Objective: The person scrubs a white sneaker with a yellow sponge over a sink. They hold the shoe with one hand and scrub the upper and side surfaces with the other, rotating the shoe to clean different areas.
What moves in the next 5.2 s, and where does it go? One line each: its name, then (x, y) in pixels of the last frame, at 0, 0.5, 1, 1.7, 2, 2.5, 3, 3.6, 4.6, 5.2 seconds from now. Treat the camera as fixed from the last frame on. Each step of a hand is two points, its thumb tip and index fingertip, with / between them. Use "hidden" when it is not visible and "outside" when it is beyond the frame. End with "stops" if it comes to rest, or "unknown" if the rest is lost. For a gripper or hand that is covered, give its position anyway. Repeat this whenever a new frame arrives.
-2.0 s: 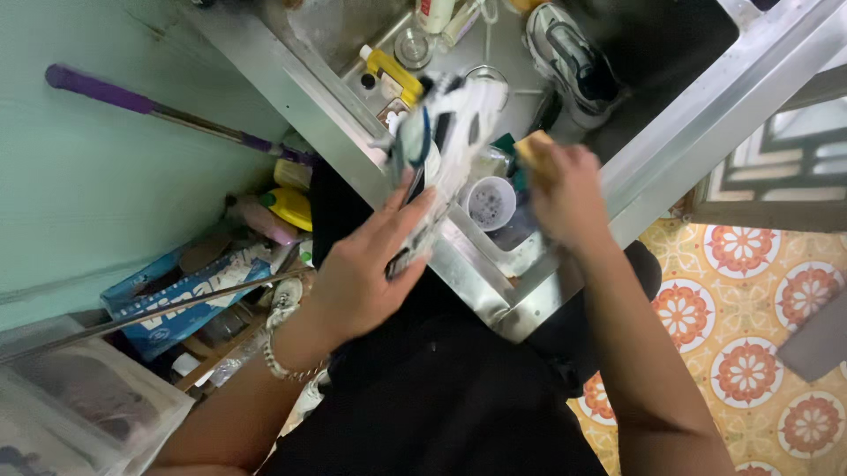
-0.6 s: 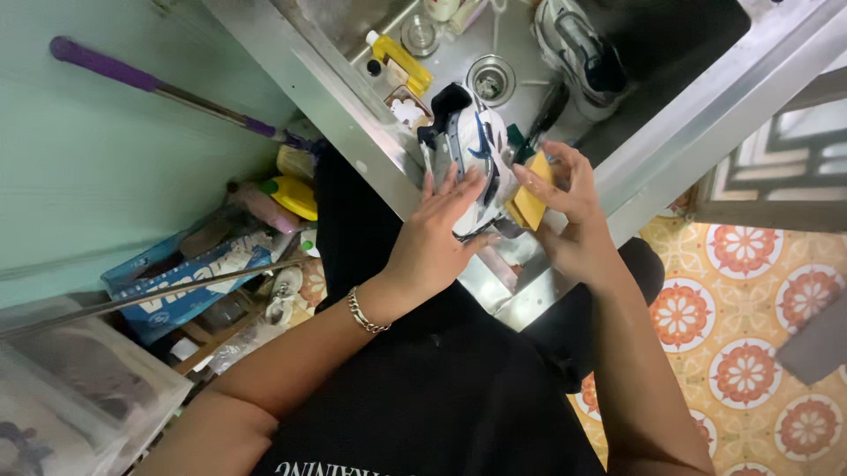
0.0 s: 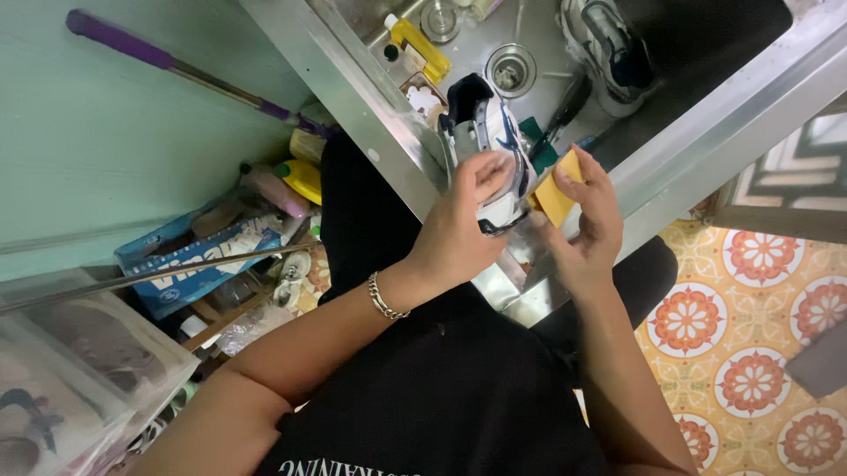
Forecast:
white sneaker with blue logo: (486, 148) (489, 147) (482, 148) (493, 166) (494, 173) (484, 186) (482, 187) (476, 194) (485, 197) (487, 197)
yellow sponge scrub brush: (557, 189) (567, 189) (500, 231) (502, 219) (486, 237) (542, 180) (535, 188) (541, 188) (577, 174) (585, 182)
left hand: (515, 232)/(503, 150) (531, 241)/(513, 161) (500, 237)/(482, 161) (469, 247)/(483, 199) (467, 255)/(474, 208) (457, 257)/(471, 215) (459, 246)/(461, 208) (448, 251)/(450, 209) (450, 248)/(456, 206) (447, 244)/(449, 211)
right hand: (536, 209)/(559, 169) (539, 212)/(563, 180) (475, 264)/(489, 226) (478, 247)/(493, 214) (462, 270)/(473, 234) (520, 205)/(537, 174) (512, 217)/(524, 184) (512, 214)/(526, 182) (553, 197)/(572, 169) (559, 203)/(581, 175)

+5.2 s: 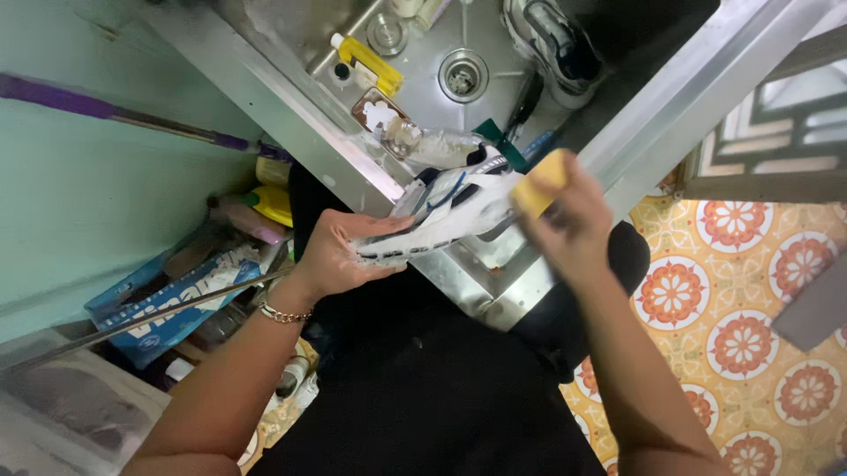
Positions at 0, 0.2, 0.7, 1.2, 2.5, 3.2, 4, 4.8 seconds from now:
white sneaker with blue logo: (443, 212) (435, 214) (449, 213) (440, 226) (391, 227) (397, 229) (394, 224) (415, 221)
yellow sponge scrub brush: (540, 184) (490, 222) (550, 177) (576, 191) (525, 223) (516, 237) (522, 222) (540, 269)
left hand: (409, 263)/(409, 230) (411, 261)/(406, 231) (407, 264)/(414, 225) (384, 281)/(387, 235) (478, 249)/(495, 170) (477, 242)/(494, 157) (484, 241)/(485, 156) (497, 247)/(525, 157)
right hand: (518, 207)/(534, 177) (468, 252)/(478, 221) (528, 197)/(543, 171) (567, 198)/(582, 178) (502, 245)/(526, 219) (496, 266)/(518, 238) (504, 244)/(522, 219) (521, 308)/(536, 266)

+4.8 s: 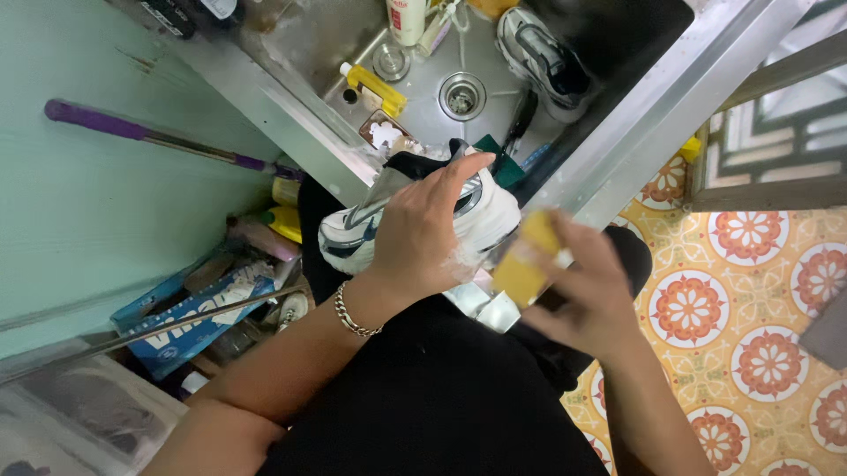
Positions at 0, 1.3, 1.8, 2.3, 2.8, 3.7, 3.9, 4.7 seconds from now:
white sneaker with blue logo: (404, 212) (501, 187) (482, 183) (463, 190) (457, 199) (457, 193) (457, 194) (446, 196)
yellow sponge scrub brush: (527, 259) (577, 208) (488, 253) (526, 206) (496, 213) (492, 212) (484, 220) (454, 236)
left hand: (482, 236)/(499, 148) (485, 231)/(479, 194) (508, 217)/(485, 149) (460, 248)/(442, 173) (434, 277)/(425, 213) (439, 275)/(424, 214) (436, 278)/(424, 215) (436, 274)/(407, 223)
right hand: (511, 299)/(521, 254) (565, 223)/(589, 207) (466, 266)/(479, 259) (513, 220)/(534, 210) (480, 233)/(498, 212) (477, 238)/(494, 216) (471, 245)/(487, 223) (440, 267)/(446, 240)

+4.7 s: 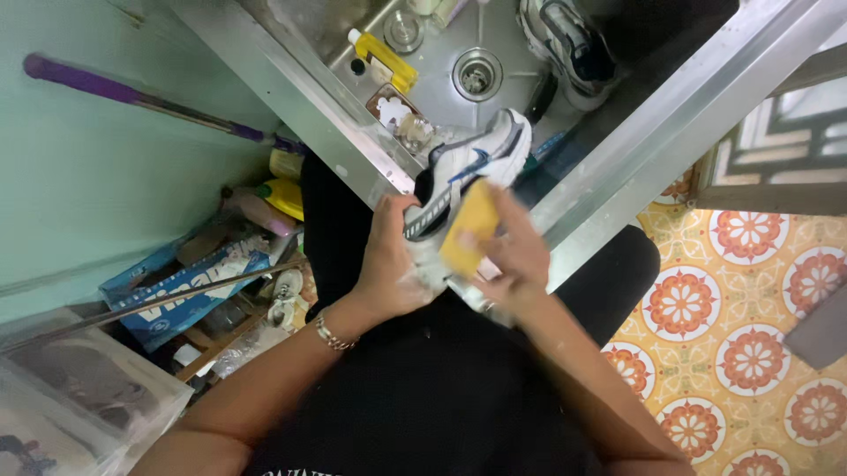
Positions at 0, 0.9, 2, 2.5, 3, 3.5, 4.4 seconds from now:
white sneaker with blue logo: (463, 185) (431, 218) (428, 211) (426, 211) (438, 206) (401, 165) (394, 184)
yellow sponge scrub brush: (470, 229) (481, 206) (542, 142) (501, 191) (555, 139) (530, 107) hidden
left hand: (448, 266)/(420, 212) (402, 295)/(382, 208) (391, 294)/(371, 213) (389, 273)/(384, 211) (407, 265)/(390, 204) (385, 271)/(361, 234) (355, 219)/(364, 203)
right hand: (453, 259)/(461, 233) (464, 242)/(479, 221) (524, 160)/(542, 143) (481, 226)/(494, 203) (534, 160)/(550, 142) (551, 85)/(527, 98) (486, 184)/(500, 183)

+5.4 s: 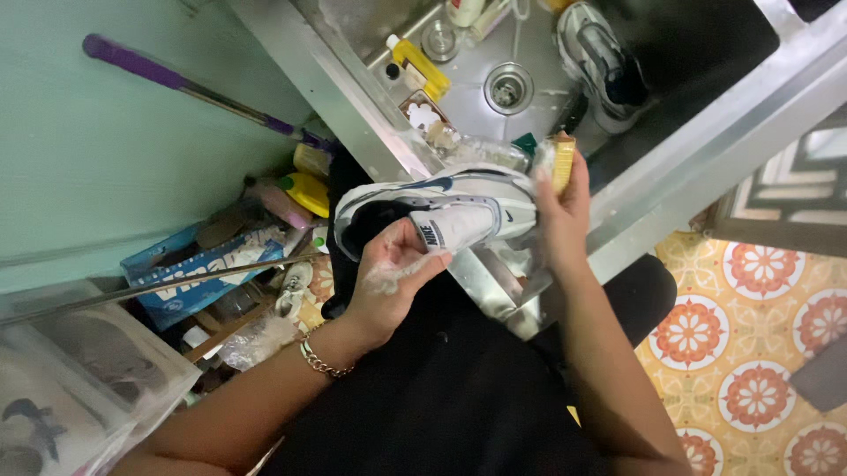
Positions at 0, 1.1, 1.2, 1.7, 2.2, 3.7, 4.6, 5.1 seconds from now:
white sneaker with blue logo: (439, 216) (452, 230) (467, 226) (483, 215) (488, 213) (490, 200) (502, 197) (498, 203)
yellow sponge scrub brush: (556, 164) (565, 170) (591, 171) (527, 215) (552, 191) (509, 226) (504, 232) (502, 240)
left hand: (447, 251)/(430, 250) (486, 242)/(483, 234) (488, 250)/(497, 234) (485, 259)/(522, 221) (481, 256)/(512, 234) (484, 282)/(518, 234) (515, 269)/(518, 243) (509, 285)/(528, 224)
right hand: (537, 175)/(564, 144) (530, 167)/(579, 135) (577, 169)/(617, 136) (513, 232)/(517, 200) (540, 204)/(545, 177) (502, 245)/(507, 222) (501, 257)/(497, 235) (492, 264)/(488, 244)

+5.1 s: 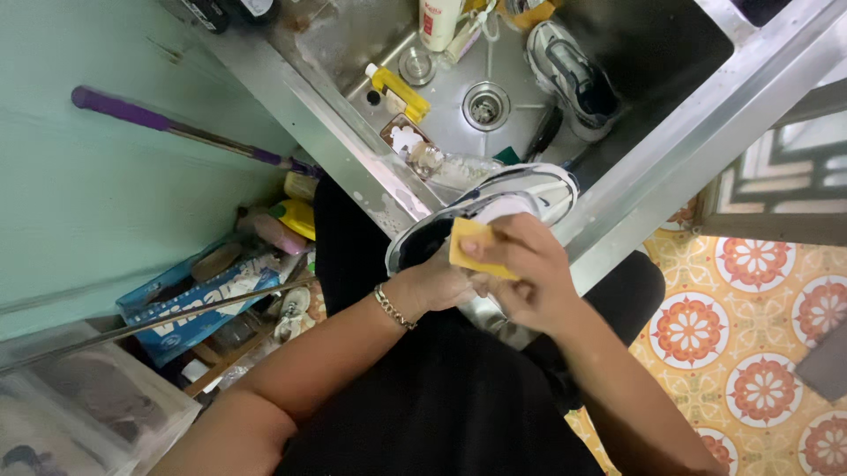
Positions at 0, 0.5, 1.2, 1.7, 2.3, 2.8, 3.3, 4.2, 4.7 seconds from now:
yellow sponge scrub brush: (482, 250) (509, 227) (530, 219) (468, 267) (487, 251) (492, 242) (536, 209) (529, 207) (482, 243)
left hand: (496, 293)/(510, 232) (487, 284)/(517, 224) (460, 189)/(512, 229) (454, 182)/(491, 242) (459, 199)/(520, 204) (459, 197)/(511, 197) (466, 190)/(511, 182) (482, 185)/(524, 187) (452, 193)/(513, 202)
right hand: (474, 274)/(468, 254) (504, 243)/(502, 221) (526, 233)/(530, 218) (481, 287)/(470, 278) (495, 273)/(485, 255) (491, 266)/(490, 247) (530, 226)/(526, 208) (516, 235)/(517, 212) (483, 266)/(480, 250)

